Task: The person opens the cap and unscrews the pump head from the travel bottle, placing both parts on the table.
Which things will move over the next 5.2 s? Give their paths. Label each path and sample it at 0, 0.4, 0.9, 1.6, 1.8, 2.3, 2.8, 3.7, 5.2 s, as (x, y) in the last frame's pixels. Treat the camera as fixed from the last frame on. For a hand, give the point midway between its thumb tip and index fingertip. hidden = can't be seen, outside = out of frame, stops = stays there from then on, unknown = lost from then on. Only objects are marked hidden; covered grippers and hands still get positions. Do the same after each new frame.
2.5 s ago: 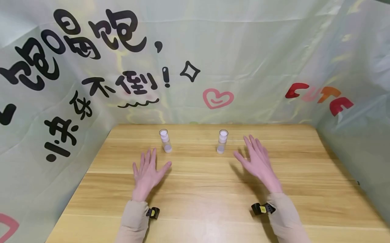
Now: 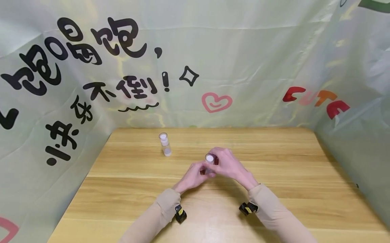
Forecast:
clear plastic cap: (210, 159) (210, 160) (223, 155) (239, 149) (243, 150) (248, 153) stops

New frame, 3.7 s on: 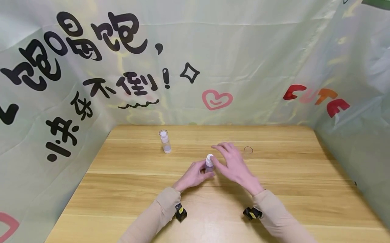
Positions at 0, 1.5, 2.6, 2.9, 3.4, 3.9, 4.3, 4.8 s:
right hand: (215, 153) (208, 162) stops

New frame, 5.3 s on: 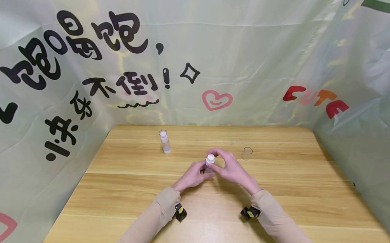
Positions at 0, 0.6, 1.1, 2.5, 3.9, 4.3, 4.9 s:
white pump head: (210, 159) (210, 159) (210, 159) (211, 158) (228, 154) stops
right hand: (211, 161) (208, 163) (210, 162) (211, 160) (234, 156) stops

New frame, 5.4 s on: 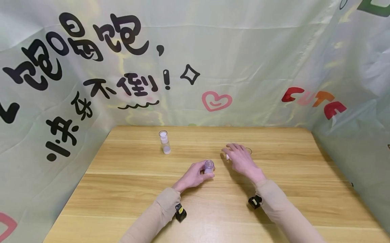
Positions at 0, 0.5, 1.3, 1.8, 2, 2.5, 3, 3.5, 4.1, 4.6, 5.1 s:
clear travel bottle body: (209, 167) (209, 164) (214, 149) stops
clear travel bottle body: (166, 148) (166, 148) (166, 148) (166, 148) (166, 148) (166, 148) (166, 148) (166, 148) (166, 148) (165, 147) (175, 152)
clear plastic cap: (163, 135) (163, 135) (163, 135) (163, 135) (163, 135) (163, 135) (163, 135) (163, 135) (163, 135) (163, 135) (172, 140)
white pump head: (164, 138) (164, 138) (164, 138) (164, 138) (164, 138) (164, 138) (164, 138) (164, 138) (164, 138) (163, 138) (173, 144)
left hand: (218, 173) (217, 167) (221, 152) (220, 152) (220, 153) (219, 153) (199, 151) (167, 142) (167, 143) (172, 143) (182, 150)

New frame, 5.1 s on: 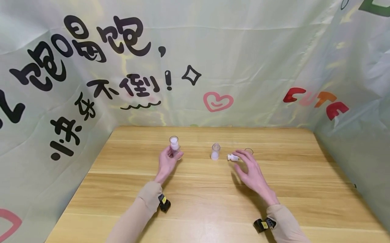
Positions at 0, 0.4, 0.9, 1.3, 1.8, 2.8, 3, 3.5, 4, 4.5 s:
clear travel bottle body: (176, 152) (187, 160) (197, 170) (204, 174) (207, 175) stops
clear plastic cap: (174, 140) (186, 150) (197, 159) (204, 163) (208, 165) (208, 165) (208, 165) (208, 166) (213, 154) (236, 156)
white pump head: (174, 144) (186, 152) (197, 162) (204, 166) (208, 167) stops
left hand: (183, 150) (195, 160) (206, 170) (212, 174) (216, 176) (216, 178) stops
right hand: (237, 160) (236, 161) (231, 161) (226, 163) (213, 165) (207, 168) (207, 169) (208, 168) (210, 159) (236, 157)

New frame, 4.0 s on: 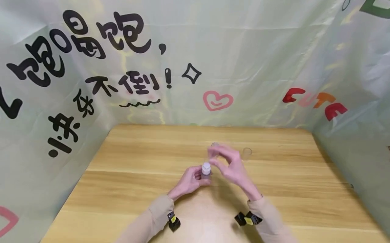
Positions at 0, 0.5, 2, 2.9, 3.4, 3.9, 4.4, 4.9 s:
clear plastic cap: (213, 153) (235, 155) (251, 163) (250, 166) stops
white pump head: (207, 168) (206, 167) (206, 167) (216, 165) (216, 166) (216, 166) (213, 168) (214, 168)
left hand: (214, 177) (214, 178) (215, 178) (222, 177) stops
right hand: (209, 158) (235, 156) (251, 162) (219, 167) (214, 168) stops

